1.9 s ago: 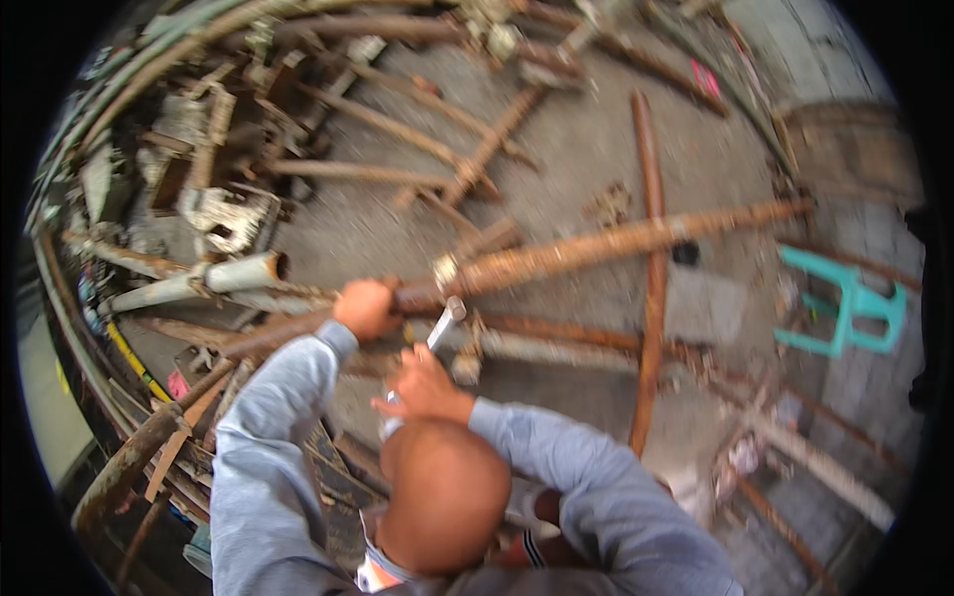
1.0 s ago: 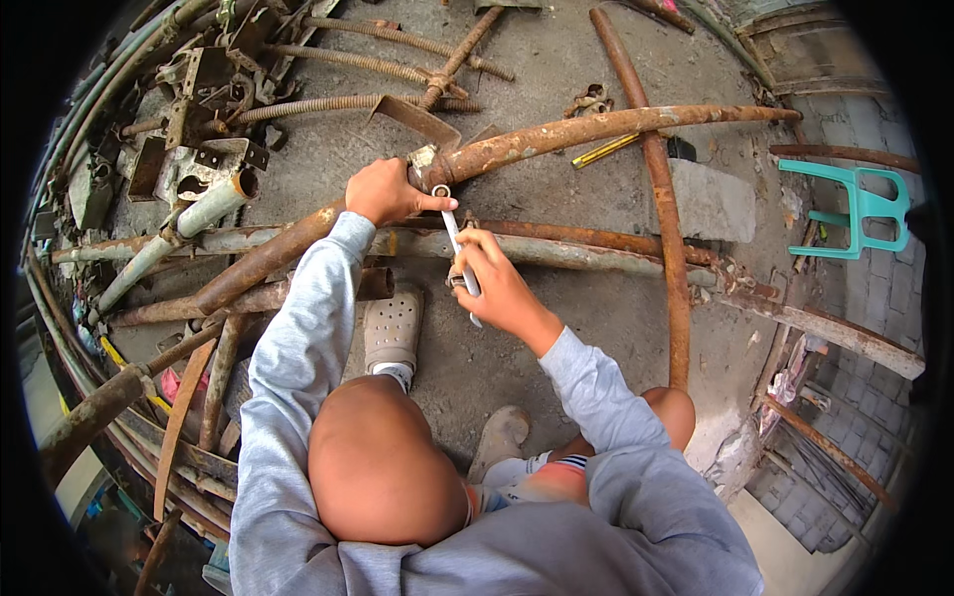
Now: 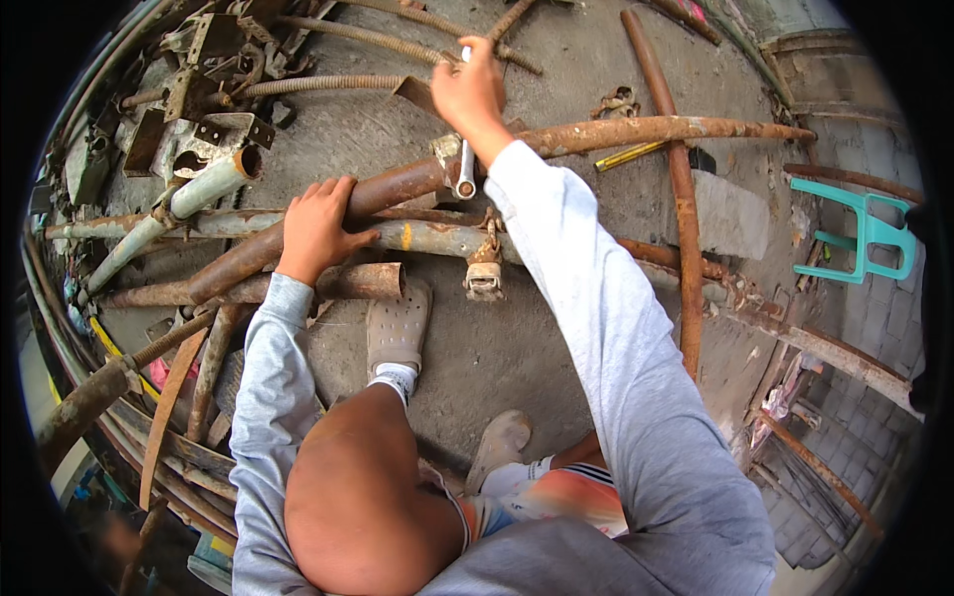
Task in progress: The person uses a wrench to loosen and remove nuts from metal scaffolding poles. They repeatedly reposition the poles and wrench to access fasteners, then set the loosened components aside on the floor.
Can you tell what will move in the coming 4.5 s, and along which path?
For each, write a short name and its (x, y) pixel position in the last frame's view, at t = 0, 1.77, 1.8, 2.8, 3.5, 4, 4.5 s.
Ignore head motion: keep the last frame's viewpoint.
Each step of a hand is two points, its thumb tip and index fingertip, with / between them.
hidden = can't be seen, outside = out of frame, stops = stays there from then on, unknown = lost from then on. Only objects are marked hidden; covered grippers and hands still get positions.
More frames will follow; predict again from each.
silver combination wrench: (467, 131) (441, 227) (444, 234) (488, 124) (548, 137) (583, 270) (528, 204)
long rusty scaffold pole: (529, 145) (510, 161) (508, 161) (499, 152) (495, 156) (502, 154) (493, 157)
left hand: (373, 231)/(352, 183) (394, 210)/(372, 194) (399, 214)/(375, 195) (381, 210)/(357, 184) (373, 212)/(351, 190) stops
right hand: (439, 65)/(467, 41) (365, 272)/(389, 266) (382, 293)/(407, 289) (477, 52)/(487, 35) (588, 79)/(582, 75) (604, 305)/(598, 303) (560, 199)/(577, 198)

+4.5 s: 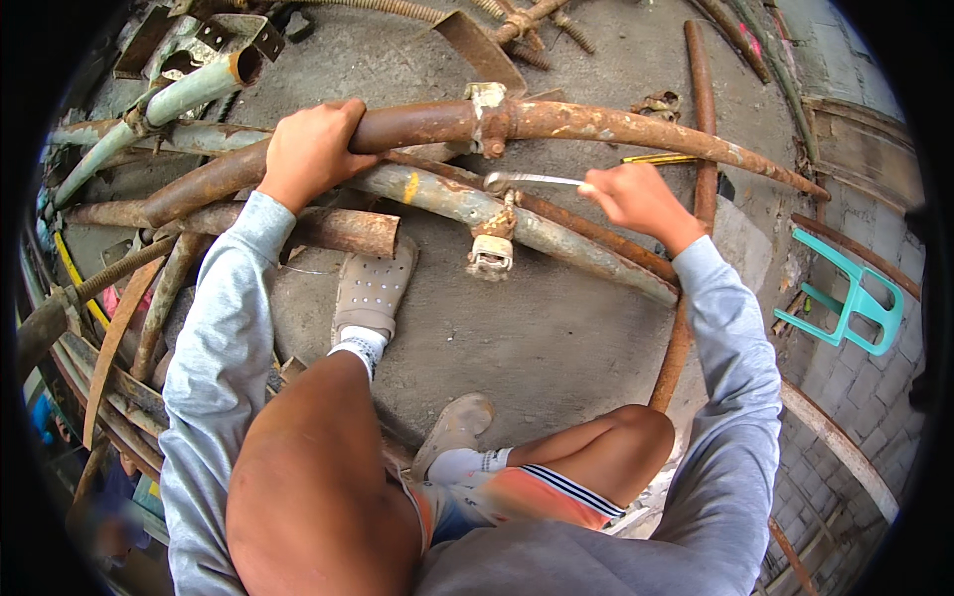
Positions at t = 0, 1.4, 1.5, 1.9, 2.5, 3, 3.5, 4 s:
silver combination wrench: (549, 180) (558, 157) (561, 164) (596, 111) (585, 145) (593, 193) (596, 216) (627, 231)
rusty scaffold clamp with white crust: (487, 116) (487, 116) (487, 116) (488, 113) (511, 95) (535, 99) (478, 67) (419, 57)
long rusty scaffold pole: (537, 119) (551, 116) (504, 117) stops
left hand: (369, 152)/(351, 122) (391, 144)/(368, 95) (438, 127)/(416, 68) (505, 129)/(475, 77) (531, 131)/(498, 84) (529, 155)/(551, 93) (458, 82)/(473, 64) (382, 46)/(405, 8)
right hand: (585, 184)/(602, 188) (584, 181)/(606, 194) (584, 188)/(604, 202) (623, 154)/(617, 157) (608, 165)/(616, 179) (607, 212)/(619, 228) (616, 238)/(620, 243) (637, 260)/(637, 269)

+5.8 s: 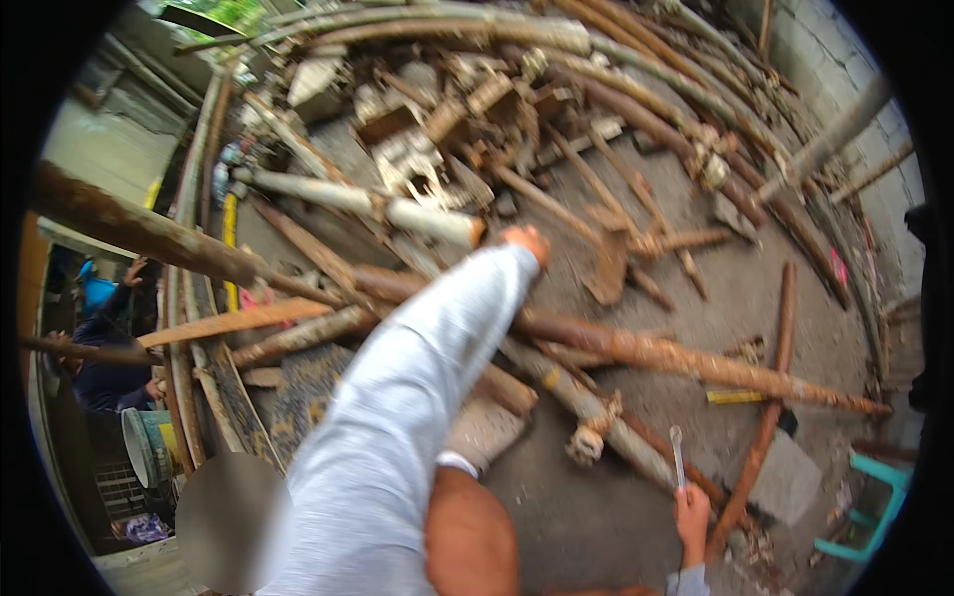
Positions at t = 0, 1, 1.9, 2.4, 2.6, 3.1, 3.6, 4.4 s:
silver combination wrench: (680, 462) (659, 559) (704, 481) (617, 480) (575, 475) (447, 541) (623, 540) (492, 539)
rusty scaffold clamp with white crust: (505, 260) (598, 241) (258, 533) (89, 492) hidden hidden hidden hidden
left hand: (538, 275)/(539, 245) (608, 295)/(600, 218) (246, 542)/(257, 555) unknown
right hand: (681, 488)/(679, 501) (654, 594)/(646, 595) (721, 528)/(719, 528) (660, 499)/(680, 493) (623, 529)/(647, 513) (484, 589)/(481, 586) (632, 584)/(627, 583) (489, 563)/(483, 539)

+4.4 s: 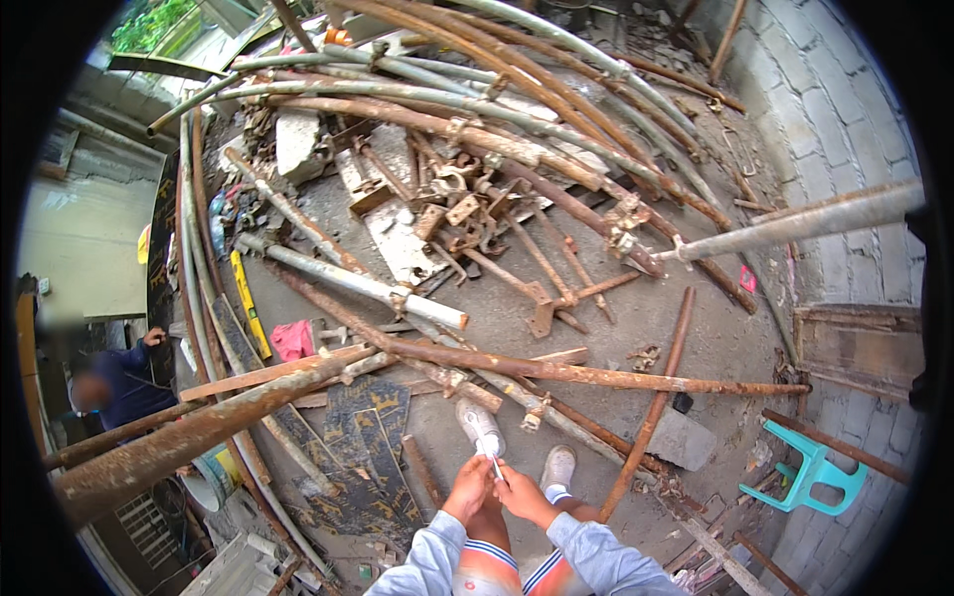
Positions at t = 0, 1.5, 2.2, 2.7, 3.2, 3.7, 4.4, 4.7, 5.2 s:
silver combination wrench: (498, 471) (440, 399) (504, 345) (503, 364) (488, 505) (490, 526) (523, 531) (521, 515) (484, 495)
short rusty pipe: (425, 477) (425, 477) (425, 477) (425, 477) (425, 477) (452, 513) (499, 531) (496, 520) (444, 500)
left hand: (489, 461)/(495, 460) (441, 372)/(442, 382) (516, 346)/(520, 355) (521, 355)/(541, 359) (491, 496)/(500, 488) (492, 518)/(502, 514) (503, 536)/(510, 526) (498, 510)/(508, 501) (462, 476)/(483, 485)
right hand: (498, 481)/(494, 471) (563, 241)/(561, 242) (506, 261)/(506, 263) (463, 299)/(471, 299) (468, 472)/(462, 464) (447, 470)/(427, 479) (522, 482)/(511, 467) (550, 419)/(533, 402) (621, 341)/(602, 314)

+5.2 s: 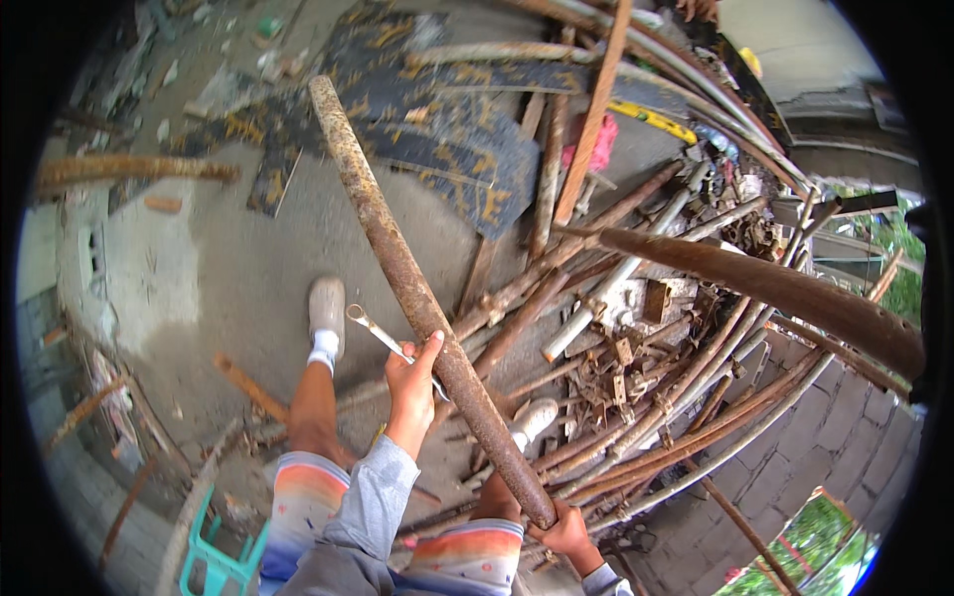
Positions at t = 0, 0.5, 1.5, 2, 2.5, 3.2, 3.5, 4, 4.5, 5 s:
silver combination wrench: (395, 347) (328, 291) (336, 393) (392, 363) (519, 390) (574, 354) (530, 365) (496, 348) (503, 364) (507, 337)
short rusty pipe: (425, 313) (515, 128) outside hidden hidden hidden hidden hidden hidden hidden
left hand: (438, 335)/(410, 350) (331, 269)/(356, 274) (347, 387)/(359, 391) (409, 356)/(408, 371) (528, 393)/(522, 399) (583, 352)/(571, 361) (537, 363)/(527, 374) (509, 331)/(500, 347) (507, 368)/(496, 385) (513, 340)/(501, 350)
right hand: (527, 525)/(542, 508) (478, 362)/(495, 346) (635, 51)/(669, 61) (421, 385)/(433, 365) (504, 412)/(506, 406) (629, 380)/(634, 388) (624, 372)/(629, 371) (613, 388)/(611, 382) (624, 341)/(625, 339) (518, 377)/(515, 374)

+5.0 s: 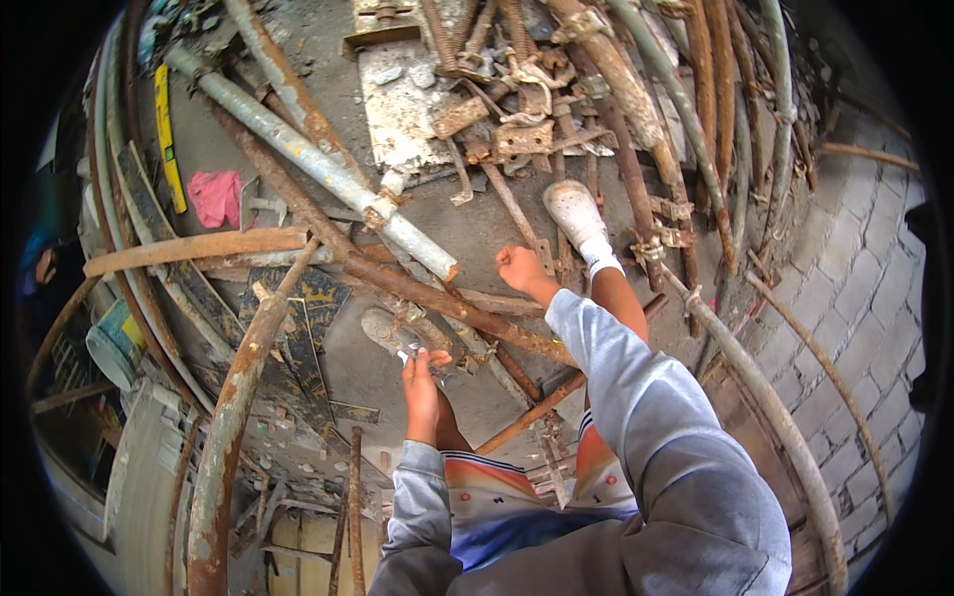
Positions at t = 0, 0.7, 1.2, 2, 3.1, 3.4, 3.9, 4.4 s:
silver combination wrench: (414, 355) (392, 345) (294, 325) (491, 395) (402, 400) (475, 360) (466, 362) (466, 355)
screw jack with square base plate: (437, 30) (437, 30) (437, 30) (437, 30) (429, 13) (443, 10) (440, 11) outside
left hand: (417, 349)/(432, 351) (390, 336)/(399, 341) (293, 300)/(303, 303) (480, 390)/(488, 389) (402, 392)/(410, 393) (479, 355)/(491, 355) stops
right hand: (497, 261)/(497, 256) (587, 217)/(588, 212) (627, 357)/(628, 352) (645, 285)/(645, 280) (462, 86)/(477, 79) (453, 70)/(463, 61) (478, 74)/(481, 72) (443, 9)/(451, 6)

